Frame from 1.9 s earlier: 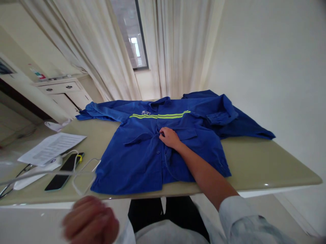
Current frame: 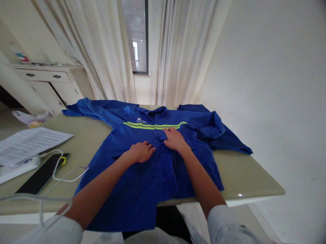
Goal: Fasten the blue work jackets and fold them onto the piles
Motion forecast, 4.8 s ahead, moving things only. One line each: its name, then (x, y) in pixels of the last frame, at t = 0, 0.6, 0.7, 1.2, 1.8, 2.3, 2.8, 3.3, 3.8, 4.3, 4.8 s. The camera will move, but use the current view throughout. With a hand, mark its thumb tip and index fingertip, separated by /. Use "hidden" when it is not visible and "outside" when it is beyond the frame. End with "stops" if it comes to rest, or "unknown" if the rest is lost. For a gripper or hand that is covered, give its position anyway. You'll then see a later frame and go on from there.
left hand: (154, 148)/(152, 147) (156, 135)/(157, 132) (157, 135)/(157, 134) (155, 135)/(156, 134) (155, 137)/(158, 135) (156, 136)/(158, 136) (156, 136)/(158, 136) (155, 136)/(157, 135) stops
right hand: (165, 139)/(161, 130) (159, 132)/(158, 132) (159, 132)/(158, 131) (157, 135)/(158, 133) (158, 135)/(158, 135) (159, 135)/(159, 136) (159, 136)/(159, 137) (158, 137)/(159, 137) (158, 136)/(159, 136) stops

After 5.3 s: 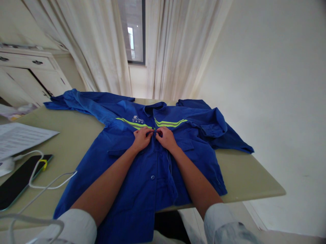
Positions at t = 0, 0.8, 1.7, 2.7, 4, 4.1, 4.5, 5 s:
blue work jacket with yellow reflective stripes: (155, 148) (155, 148) (153, 151) (154, 163) (157, 149) (156, 151) stops
left hand: (151, 133)/(155, 132) (150, 134)/(155, 132) (146, 136)/(143, 129) (143, 121)/(141, 112) (144, 106)/(142, 104) (144, 108)/(142, 105) (143, 111)/(141, 109) unknown
right hand: (157, 134)/(155, 133) (157, 132)/(155, 132) (160, 135)/(162, 134) (161, 124)/(164, 110) (236, 89)/(237, 92) (229, 98)/(231, 102) (233, 111)/(227, 111) (162, 114)/(161, 107)

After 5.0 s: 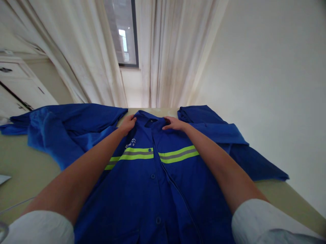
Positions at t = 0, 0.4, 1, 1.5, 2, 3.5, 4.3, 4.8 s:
blue work jacket with yellow reflective stripes: (159, 182) (159, 181) (158, 180) (159, 181) (159, 167) (162, 213) (165, 206) (163, 198)
right hand: (163, 128)/(160, 118) (165, 128)/(161, 123) (163, 124)/(164, 120) (164, 134)/(163, 126) (162, 124)/(164, 116) outside outside/(194, 242) outside

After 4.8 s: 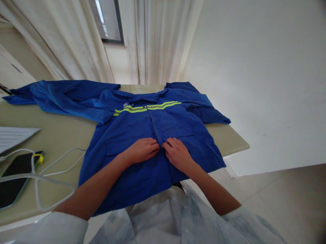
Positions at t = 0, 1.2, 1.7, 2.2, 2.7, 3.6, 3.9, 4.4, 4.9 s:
left hand: (157, 151)/(156, 152) (157, 148)/(158, 149) (157, 148)/(158, 149) (158, 148)/(158, 149) (155, 149)/(156, 149) (156, 147)/(158, 148) (157, 147)/(159, 149) (160, 145)/(156, 143) (160, 145)/(156, 142)
right hand: (166, 150)/(163, 149) (164, 145)/(159, 143) (167, 144)/(160, 135) (167, 144)/(164, 141) (162, 147)/(161, 147) (162, 147)/(160, 149) stops

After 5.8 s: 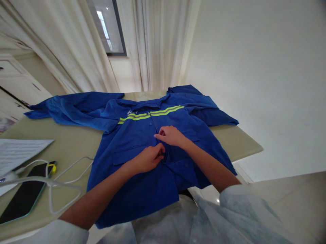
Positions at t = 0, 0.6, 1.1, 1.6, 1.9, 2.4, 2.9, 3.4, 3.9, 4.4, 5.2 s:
left hand: (161, 156)/(164, 154) (158, 142)/(159, 140) (155, 143)/(157, 141) (156, 140)/(158, 140) (155, 141)/(158, 140) (156, 139)/(156, 139) (156, 138)/(156, 139) (156, 138)/(157, 139) (157, 137)/(157, 136) (158, 137)/(156, 135) (158, 137)/(151, 133)

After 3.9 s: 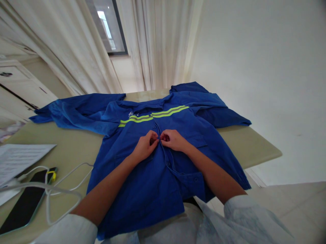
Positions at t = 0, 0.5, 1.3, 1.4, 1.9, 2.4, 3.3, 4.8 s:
left hand: (158, 140)/(159, 140) (160, 141)/(157, 138) (159, 140)/(152, 136) (159, 140)/(152, 136) (160, 138)/(152, 135) (159, 138)/(150, 135) (161, 148)/(160, 145) (153, 126)/(155, 128)
right hand: (162, 142)/(161, 141) (161, 142)/(160, 141) (161, 144)/(160, 139) (161, 144)/(160, 139) (161, 142)/(160, 140) (159, 142)/(160, 145) (154, 131)/(157, 131) (156, 127)/(154, 126)

